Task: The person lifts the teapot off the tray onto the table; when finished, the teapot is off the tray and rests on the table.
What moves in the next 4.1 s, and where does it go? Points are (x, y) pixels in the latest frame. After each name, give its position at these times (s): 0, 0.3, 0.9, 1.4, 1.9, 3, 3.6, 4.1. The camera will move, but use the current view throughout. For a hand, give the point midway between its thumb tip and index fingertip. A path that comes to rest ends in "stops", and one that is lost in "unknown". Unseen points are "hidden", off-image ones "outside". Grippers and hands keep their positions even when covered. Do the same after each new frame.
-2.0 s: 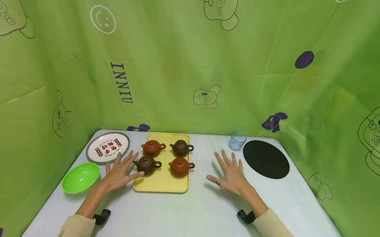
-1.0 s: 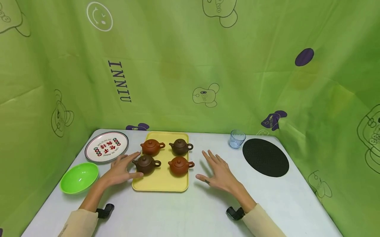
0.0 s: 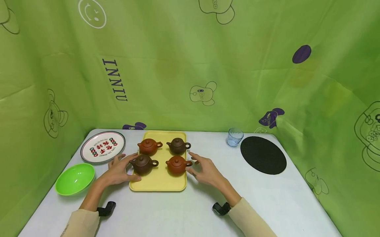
reddish-brown clay teapot: (176, 165) (176, 165) (176, 165) (177, 165) (177, 165) (180, 163) (193, 157) (203, 152)
right hand: (187, 161) (187, 162) (186, 163) (186, 164) (186, 164) (189, 161) (204, 156) (213, 152)

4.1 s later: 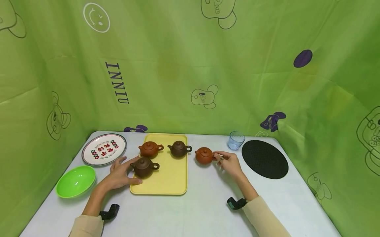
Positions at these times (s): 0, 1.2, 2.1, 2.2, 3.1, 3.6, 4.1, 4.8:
right hand: (214, 155) (213, 151) (214, 151) (214, 151) (200, 148) (178, 158) (166, 165) (155, 166)

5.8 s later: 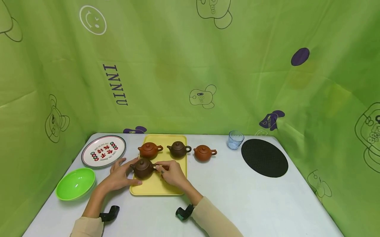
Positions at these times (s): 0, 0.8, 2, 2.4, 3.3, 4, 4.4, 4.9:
dark brown clay teapot: (144, 169) (149, 167) (189, 163) (200, 164) (225, 162) (228, 157) stops
right hand: (154, 166) (161, 165) (201, 162) (212, 163) (237, 162) (241, 157) stops

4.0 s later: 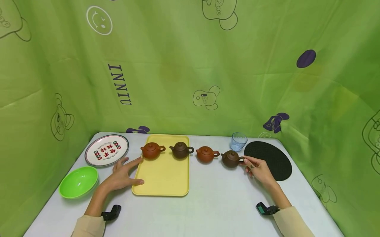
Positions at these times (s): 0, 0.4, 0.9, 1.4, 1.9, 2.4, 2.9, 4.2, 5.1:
right hand: (244, 159) (244, 158) (243, 157) (243, 157) (241, 153) (234, 150) (227, 146) (192, 147) (188, 148)

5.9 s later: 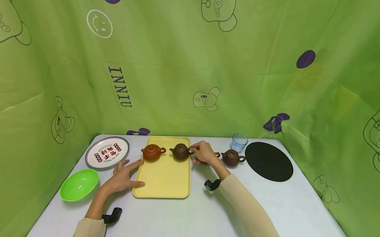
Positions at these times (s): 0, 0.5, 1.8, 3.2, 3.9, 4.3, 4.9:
dark brown clay teapot: (181, 152) (180, 152) (194, 167) (206, 171) stops
right hand: (189, 149) (188, 149) (204, 164) (217, 170) (217, 170) (217, 169) (210, 158)

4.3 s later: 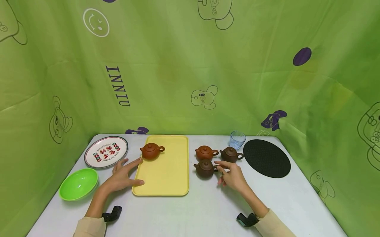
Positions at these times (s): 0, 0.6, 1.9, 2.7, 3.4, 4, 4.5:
right hand: (215, 166) (209, 156) (165, 150) (161, 147) stops

